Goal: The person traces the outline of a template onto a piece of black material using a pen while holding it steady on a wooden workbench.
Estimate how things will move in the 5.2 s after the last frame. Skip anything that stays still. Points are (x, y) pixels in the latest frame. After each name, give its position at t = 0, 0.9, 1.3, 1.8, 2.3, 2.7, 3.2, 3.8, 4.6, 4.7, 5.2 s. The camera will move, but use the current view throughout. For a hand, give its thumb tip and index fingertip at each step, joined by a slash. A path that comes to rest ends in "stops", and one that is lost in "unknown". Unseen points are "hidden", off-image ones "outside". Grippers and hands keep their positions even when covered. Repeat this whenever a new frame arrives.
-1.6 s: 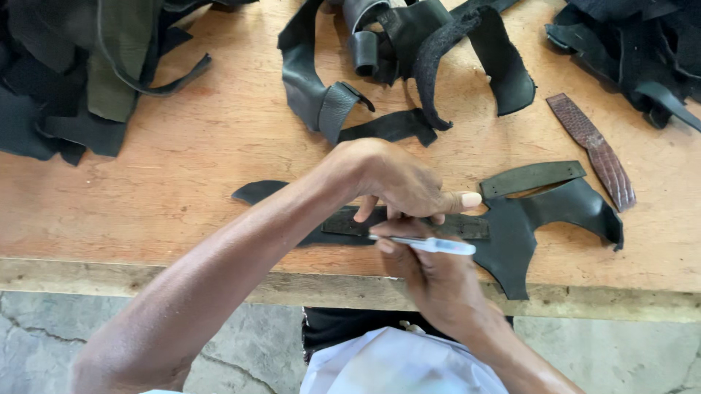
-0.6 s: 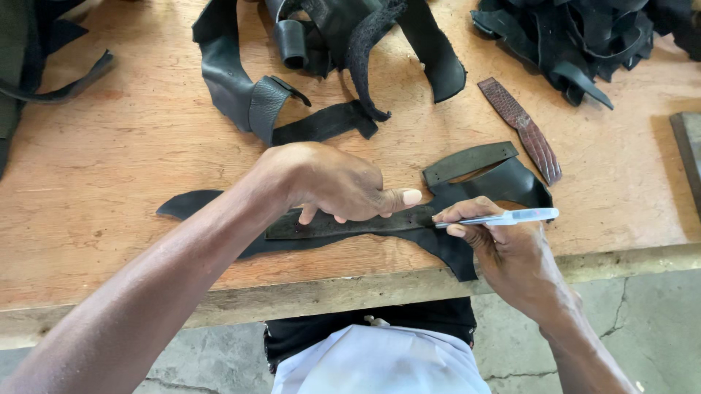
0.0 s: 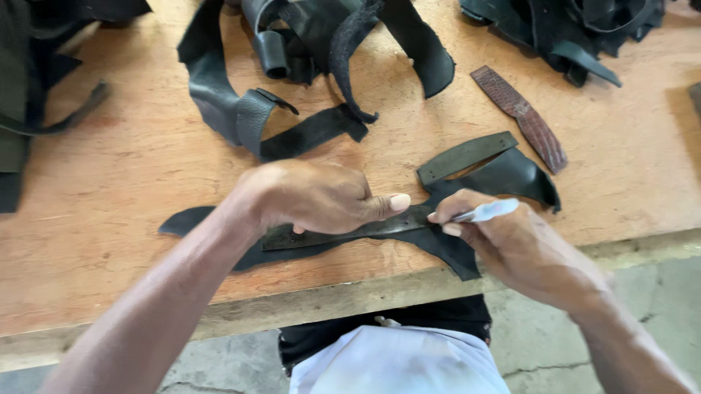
pen with pale blue cap: (476, 213) (574, 165) (612, 143) (547, 182) (504, 165) (527, 228) (526, 200) (525, 163) (481, 168) (480, 170) (509, 159)
irregular branched black leather piece: (405, 233) (398, 226) (435, 216) (450, 210) (430, 213) (464, 234) (386, 100) hidden hidden hidden hidden
long dark green template: (350, 231) (298, 182) (332, 182) (376, 143) stops
short dark green template: (467, 156) (467, 156) (477, 162) (474, 140) stops
brown crocodile-textured template: (522, 114) (522, 114) (531, 107) (536, 103) stops
tapered black leather strip: (318, 22) (318, 22) (318, 22) (318, 22) (318, 22) (318, 22) (318, 22) (318, 22) outside outside outside
curled dark grey leather strip: (228, 109) (228, 109) (228, 109) (228, 109) (228, 109) (228, 109) (228, 109) outside (138, 6) stops
left hand: (407, 207)/(331, 241) (215, 223)/(198, 191) (276, 252)/(247, 207) (248, 252)/(260, 244) (334, 261)/(328, 217) (451, 251)/(467, 202) (305, 87)/(321, 46) (254, 100)/(261, 41) outside outside outside
right hand: (460, 233)/(444, 219) (533, 209)/(565, 195) (589, 170)/(595, 171) (538, 191)/(538, 179) (501, 217)/(509, 164) (533, 230)/(528, 214) (515, 193)/(521, 173) (521, 170)/(525, 149) (499, 158)/(502, 147) (496, 161)/(502, 150) (507, 157)/(515, 146)

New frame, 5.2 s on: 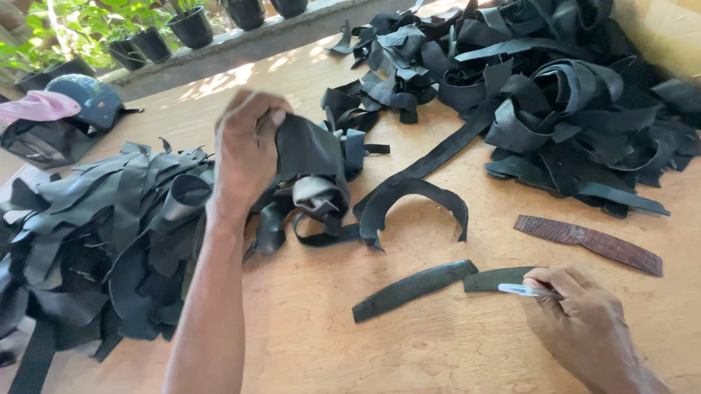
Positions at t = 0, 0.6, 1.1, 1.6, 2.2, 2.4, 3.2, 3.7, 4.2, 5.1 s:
pen with pale blue cap: (530, 291) (507, 204) (598, 336) (565, 311) (676, 299) (674, 298) (675, 289) (553, 263) (411, 262) (561, 298)
long dark green template: (415, 288) (415, 288) (415, 288) (415, 288) (415, 288) (415, 288) (415, 288) (415, 288) (388, 278) (514, 328)
tapered black leather strip: (310, 153) (316, 151) (380, 290) (451, 340) (471, 344) (468, 346) (457, 333) (455, 333) (455, 333) (452, 348)
left hand: (277, 113)/(284, 110) (226, 48)/(235, 61) (256, 220)/(259, 216) (343, 353)/(361, 325) outside/(445, 355) outside/(450, 354) outside/(465, 358) outside/(471, 363) outside/(467, 356) (413, 377)/(391, 332)
right hand: (526, 289)/(533, 279) (486, 289)/(480, 177) (538, 342)/(518, 297) (543, 341)/(574, 308) (630, 326)/(643, 318) (629, 324)/(641, 312) (644, 317)/(645, 289) (544, 269)/(543, 262) (426, 278)/(431, 256) (568, 328)/(571, 318)

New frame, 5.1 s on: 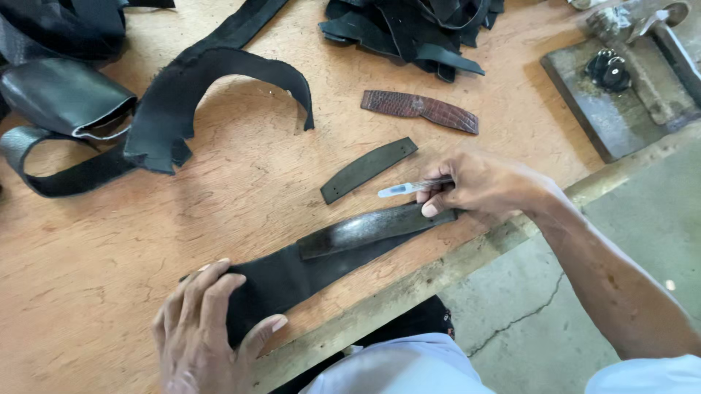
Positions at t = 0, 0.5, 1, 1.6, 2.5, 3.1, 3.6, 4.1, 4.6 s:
pen with pale blue cap: (414, 187) (399, 202) (395, 208) (405, 192) (473, 248) (463, 246) (464, 222) (470, 215) (479, 225)
long dark green template: (376, 229) (365, 242) (376, 246) (372, 239) (389, 239) (386, 248) (379, 248) (382, 252) (386, 260)
tapered black leather strip: (318, 268) (280, 271) (299, 264) stops
left hand: (280, 317)/(242, 277) (224, 328)/(188, 281) (220, 349)/(195, 320) (372, 274)/(368, 238) (384, 268)/(407, 235) (344, 317)/(333, 281) (311, 328)/(317, 282) (312, 282)/(304, 261) (302, 287)/(299, 267)
right hand: (422, 215)/(422, 204) (408, 223)/(407, 215) (406, 231)/(413, 215) (419, 219)/(428, 194) (475, 230)/(463, 206) (453, 232)/(450, 211) (463, 226)/(449, 206) (449, 230)/(447, 198) (454, 239)/(453, 204)

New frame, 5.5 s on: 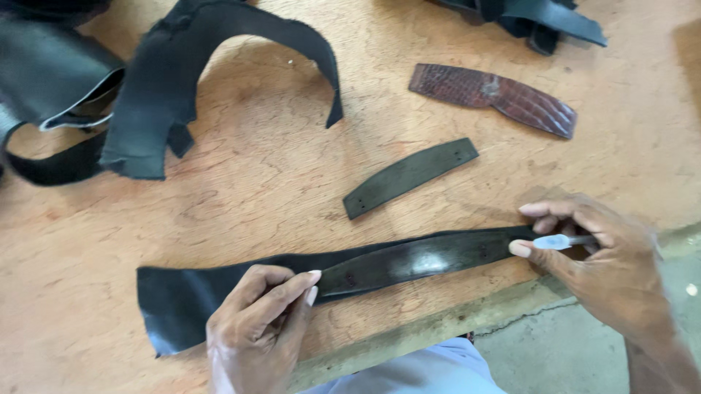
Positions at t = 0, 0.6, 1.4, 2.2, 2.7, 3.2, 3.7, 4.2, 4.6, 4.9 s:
pen with pale blue cap: (564, 241) (567, 239) (554, 206) (553, 210) (544, 207) (543, 202) (547, 218) (543, 219) (539, 208) (534, 206)
long dark green template: (416, 260) (413, 259) (419, 250) (415, 249) (414, 247) (423, 237) (418, 238) (422, 240) (430, 236) (418, 240)
left hand: (311, 291)/(311, 270) (309, 291)/(309, 273) (300, 293)/(300, 281) (302, 288)/(300, 275) (289, 286)/(290, 268) (434, 312)/(449, 265) (483, 318)/(464, 250) (481, 310)/(463, 243) (407, 278)/(385, 202) (462, 305)/(452, 244)
right hand: (519, 250)/(530, 210) (521, 250)/(529, 212) (516, 235)/(528, 198) (511, 240)/(522, 203) (510, 238)/(523, 201) (508, 231)/(528, 197) (537, 229)/(520, 194) (520, 228)/(524, 198) (513, 232)/(523, 206) (510, 230)/(520, 200)

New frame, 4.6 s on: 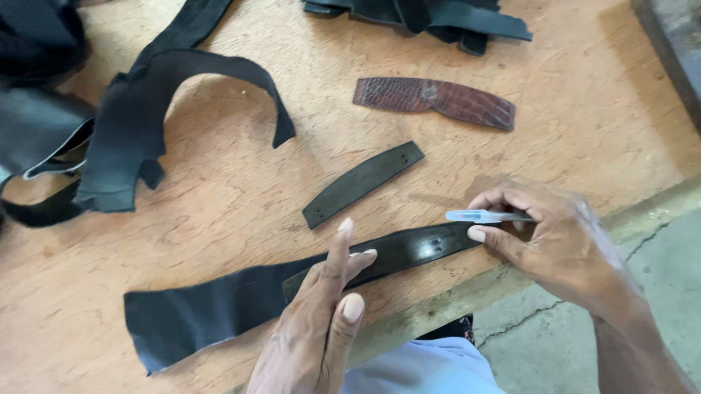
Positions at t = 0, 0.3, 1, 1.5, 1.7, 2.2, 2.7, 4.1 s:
pen with pale blue cap: (487, 217) (482, 215) (382, 266) (266, 275) (256, 289) (272, 282) (364, 240) (563, 242)
long dark green template: (383, 254) (378, 258) (344, 275) stops
left hand: (352, 297)/(336, 228) (423, 318)/(406, 260) (435, 335)/(412, 278) (430, 336)/(417, 279) (428, 327)/(410, 270) (422, 344)/(428, 283) (425, 328)/(415, 265) (427, 336)/(424, 257)
right hand: (466, 241)/(474, 216) (463, 240)/(470, 211) (313, 300)/(304, 293) (244, 327)/(251, 301) (238, 324)/(240, 302) (241, 314)/(243, 298) (328, 276)/(329, 254) (497, 250)/(489, 237)

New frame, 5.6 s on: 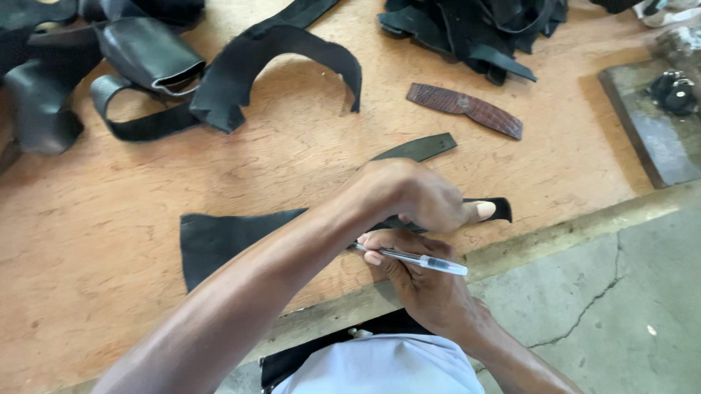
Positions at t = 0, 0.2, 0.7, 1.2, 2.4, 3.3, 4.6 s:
pen with pale blue cap: (413, 258) (447, 254) (534, 239) (568, 224) (480, 104) (565, 87) (276, 204)
long dark green template: (396, 222) (396, 222) (396, 222) (396, 222) (418, 204) (431, 176) (431, 176)
brown crocodile-textured template: (466, 106) (466, 106) (466, 106) (466, 106) (446, 99) (519, 91) (268, 235)
tapered black leather strip: (268, 228) (268, 228) (268, 228) (268, 228) (268, 228) (384, 206) (344, 228)
left hand: (493, 211)/(442, 221) (498, 207)/(439, 234) (499, 213)/(456, 237) (496, 214)/(435, 232) (416, 243)/(428, 188) (375, 227)/(358, 189) (333, 321)/(302, 268)
right hand: (374, 255)/(372, 243) (407, 252)/(403, 232) (481, 236)/(480, 226) (517, 228)/(512, 219) (475, 132)/(483, 119) (548, 118)/(556, 121) (302, 225)/(312, 208)

